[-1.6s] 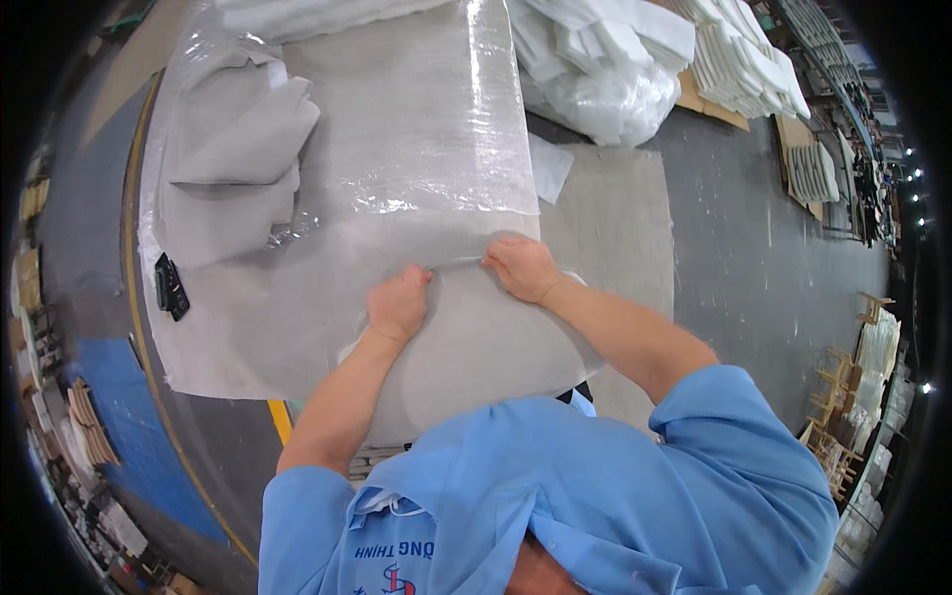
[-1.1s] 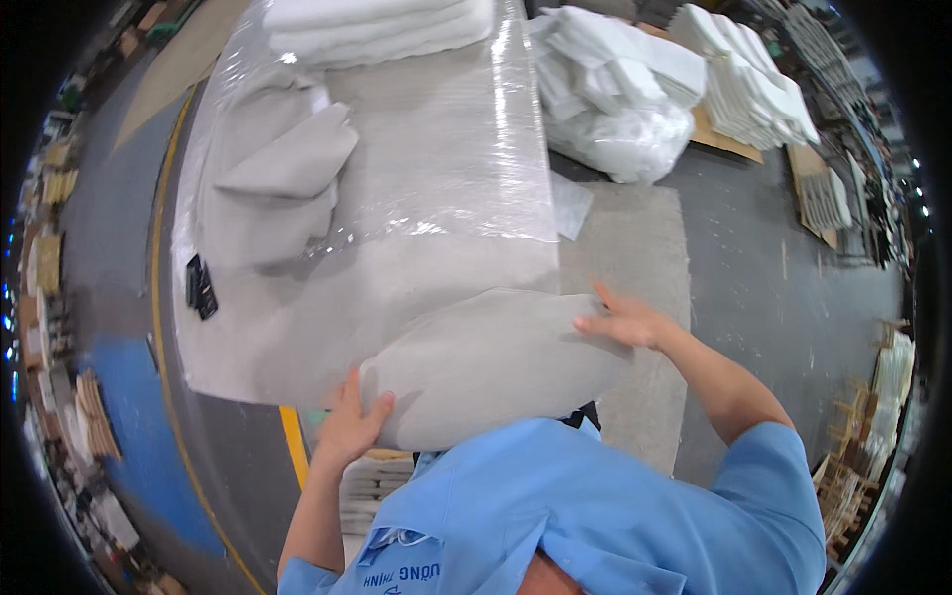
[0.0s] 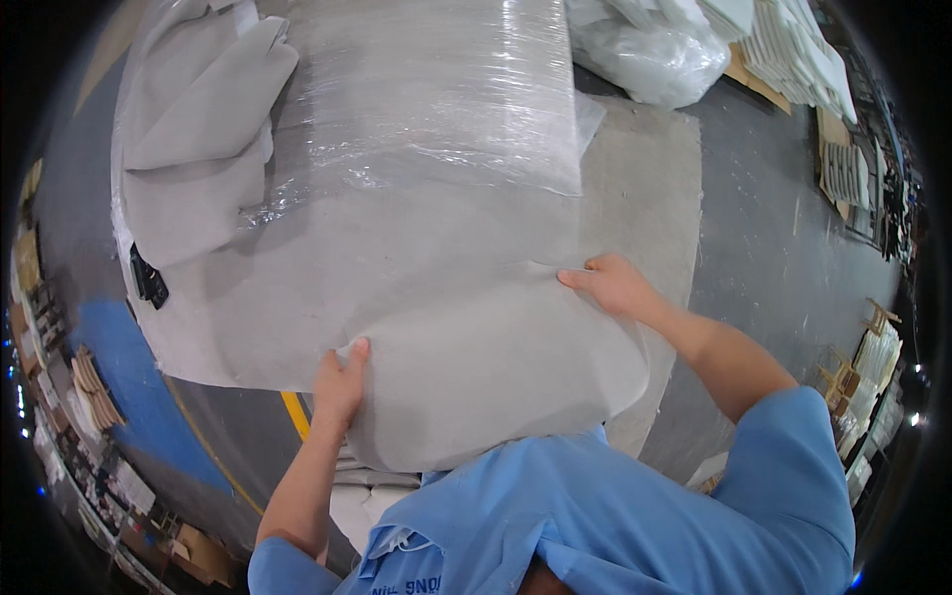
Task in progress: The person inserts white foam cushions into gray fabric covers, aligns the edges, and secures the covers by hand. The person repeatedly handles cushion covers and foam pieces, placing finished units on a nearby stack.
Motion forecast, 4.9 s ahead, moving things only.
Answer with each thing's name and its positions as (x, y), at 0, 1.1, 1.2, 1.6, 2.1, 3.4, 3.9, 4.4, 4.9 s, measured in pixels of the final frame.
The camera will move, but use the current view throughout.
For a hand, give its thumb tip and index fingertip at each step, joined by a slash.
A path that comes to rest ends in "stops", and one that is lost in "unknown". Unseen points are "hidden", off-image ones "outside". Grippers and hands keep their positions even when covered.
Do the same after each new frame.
gray fabric-covered cushion: (498, 369) (489, 306) (504, 282) (499, 287) (468, 306) (493, 210) (494, 196) (512, 183) (504, 222)
left hand: (362, 340)/(339, 354) (292, 250)/(307, 236) (254, 194)/(291, 175) (229, 143)/(293, 145) (226, 175)/(282, 181) (414, 116)/(401, 82) (393, 43)/(408, 51) (404, 26)/(411, 40) (381, 90)/(416, 88)
right hand: (562, 282)/(586, 282) (627, 245)/(621, 229) (668, 286)/(677, 252) (601, 377)/(634, 332) (573, 393)/(591, 338) outside (470, 0)/outside (431, 5)/(422, 6) (449, 17)/(442, 17)

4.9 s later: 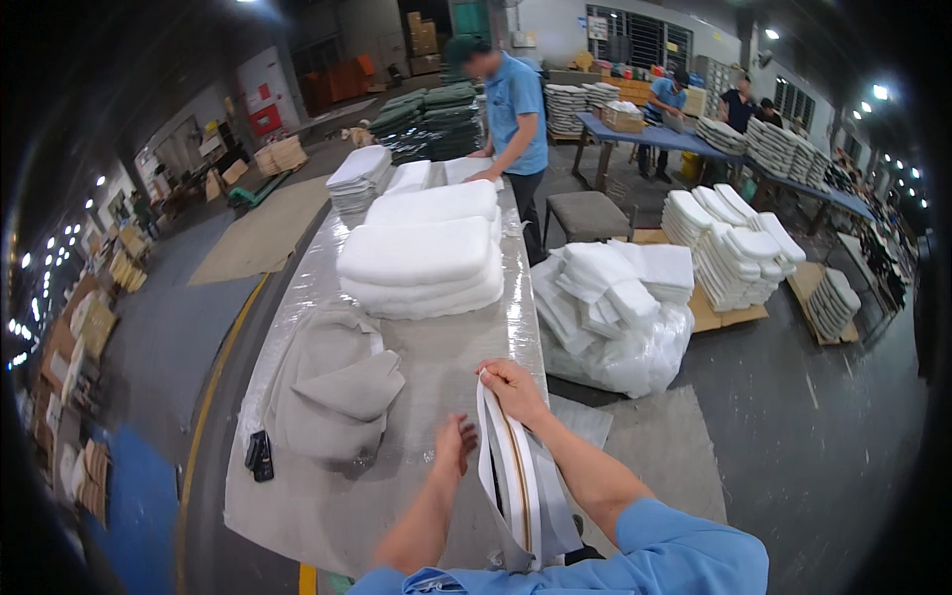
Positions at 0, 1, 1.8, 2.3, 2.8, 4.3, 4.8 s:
gray fabric-covered cushion: (513, 469) (528, 456) (513, 473) (485, 496) (542, 490) (552, 480) (558, 482)
left hand: (462, 409)/(479, 411) (489, 374)/(510, 390) (496, 360)/(499, 373) (368, 446)/(382, 446) (473, 527)/(475, 504) (594, 403)/(602, 393) (602, 395)/(600, 393)
right hand: (488, 377)/(487, 376) (508, 395)/(509, 398) (505, 403)/(496, 395) (593, 471)/(575, 469) (622, 381)/(600, 377) (620, 400)/(612, 411) (603, 412)/(608, 417)

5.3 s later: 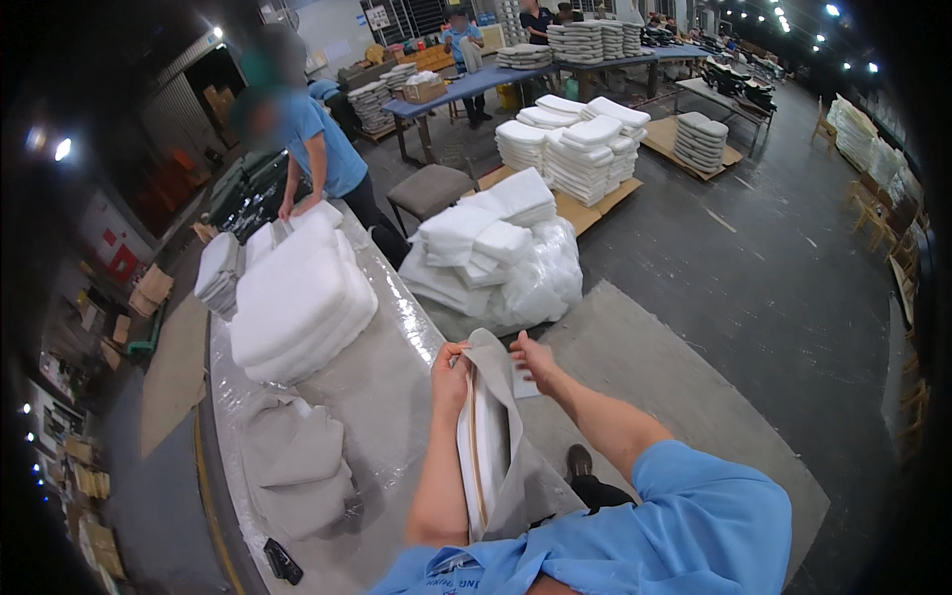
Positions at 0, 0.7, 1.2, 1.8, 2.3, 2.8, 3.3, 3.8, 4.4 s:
gray fabric-covered cushion: (491, 439) (457, 484) (467, 457) (486, 444) (456, 524) (423, 555) (476, 481) (484, 457) (530, 431)
left hand: (478, 346)/(477, 344) (426, 441)/(400, 405) (465, 394)/(433, 382) (467, 467)/(429, 401) (439, 583)/(398, 531) outside (447, 558)/(459, 549) (491, 529)/(514, 529) (486, 397)/(476, 385)
right hand: (526, 322)/(508, 338) (428, 341)/(422, 371) (479, 303)/(454, 345) (500, 383)/(486, 405) (494, 417)/(494, 434) (457, 435)/(451, 447) (444, 358)/(434, 373) (453, 380)/(435, 359) (470, 351)/(465, 344)

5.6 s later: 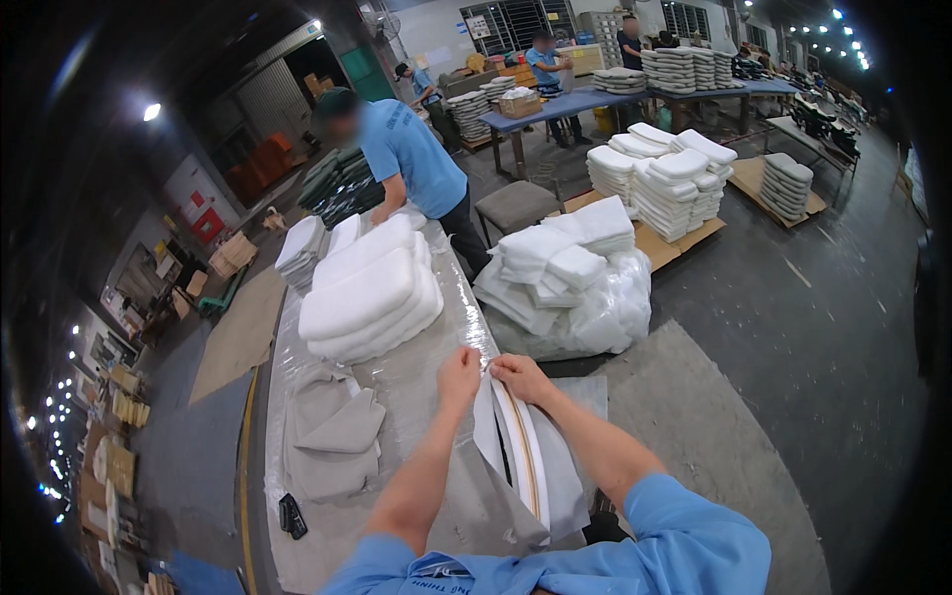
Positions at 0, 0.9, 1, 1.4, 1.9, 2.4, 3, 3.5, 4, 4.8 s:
gray fabric-covered cushion: (524, 454) (522, 449) (536, 438) (537, 465) (496, 505) (515, 522) (523, 517) (530, 520) (517, 513) (456, 471)
left hand: (478, 348)/(479, 354) (492, 328)/(506, 330) (463, 375)/(470, 376) (463, 490)/(485, 487) (430, 561)/(424, 527) (458, 564)/(462, 543) (499, 496)/(485, 486) (495, 483)/(489, 491) (477, 505)/(469, 509) (400, 495)/(434, 487)
right hand: (488, 369)/(486, 370) (503, 374)/(499, 376) (530, 363)/(525, 366) (616, 396)/(613, 395) (596, 429)/(576, 434) (600, 456)/(592, 463) (535, 454)/(543, 451) (538, 454)/(548, 455) (580, 462)/(595, 452) (527, 496)/(504, 454)

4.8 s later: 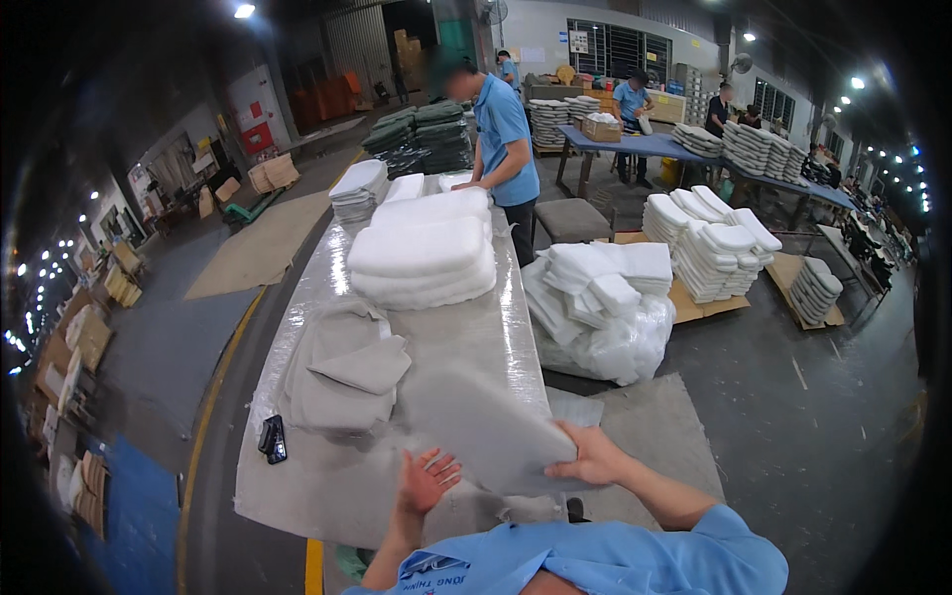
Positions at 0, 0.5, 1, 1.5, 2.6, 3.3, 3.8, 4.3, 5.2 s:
gray fabric-covered cushion: (491, 431) (481, 494) (492, 501) (504, 522) (492, 506) (499, 484) (507, 523) outside hidden
left hand: (411, 445)/(445, 447) (470, 493)/(460, 496) (463, 466)/(456, 472) (465, 472)/(458, 476) (418, 500)/(425, 504) (417, 505)/(411, 509) (477, 594)/(480, 586) outside outside
right hand: (551, 471)/(540, 427) (520, 517)/(479, 504) (482, 473)/(486, 467) (484, 474)/(487, 471) (530, 465)/(537, 460) (550, 449)/(553, 444) (528, 448)/(522, 433) outside outside

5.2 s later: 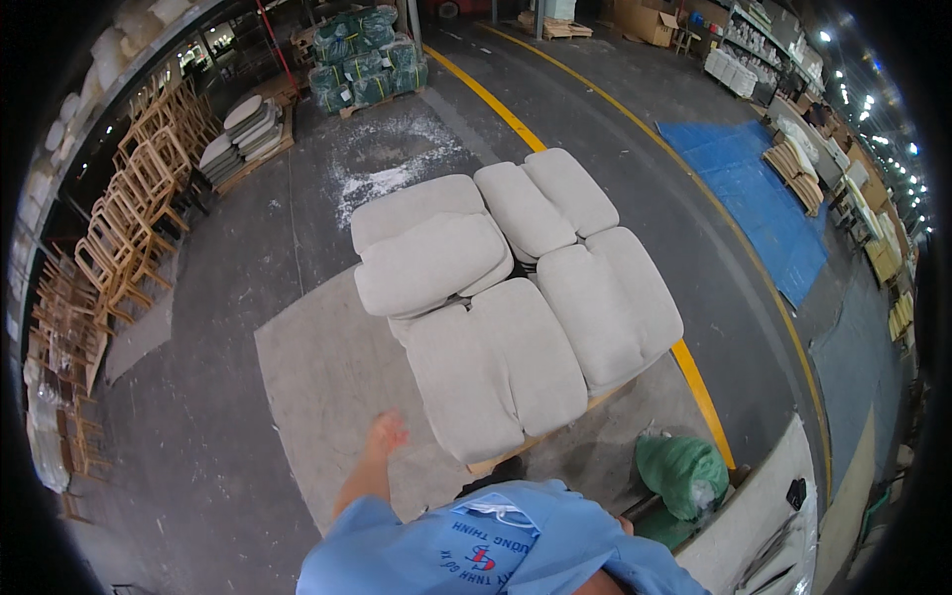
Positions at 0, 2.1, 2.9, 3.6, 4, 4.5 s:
left hand: (396, 398)/(391, 403) (439, 293)/(420, 287) (476, 308)/(461, 287) (582, 481)/(584, 475) (631, 523)/(629, 514) (660, 553)/(655, 546)
right hand: (598, 510)/(600, 511) outside outside outside outside outside

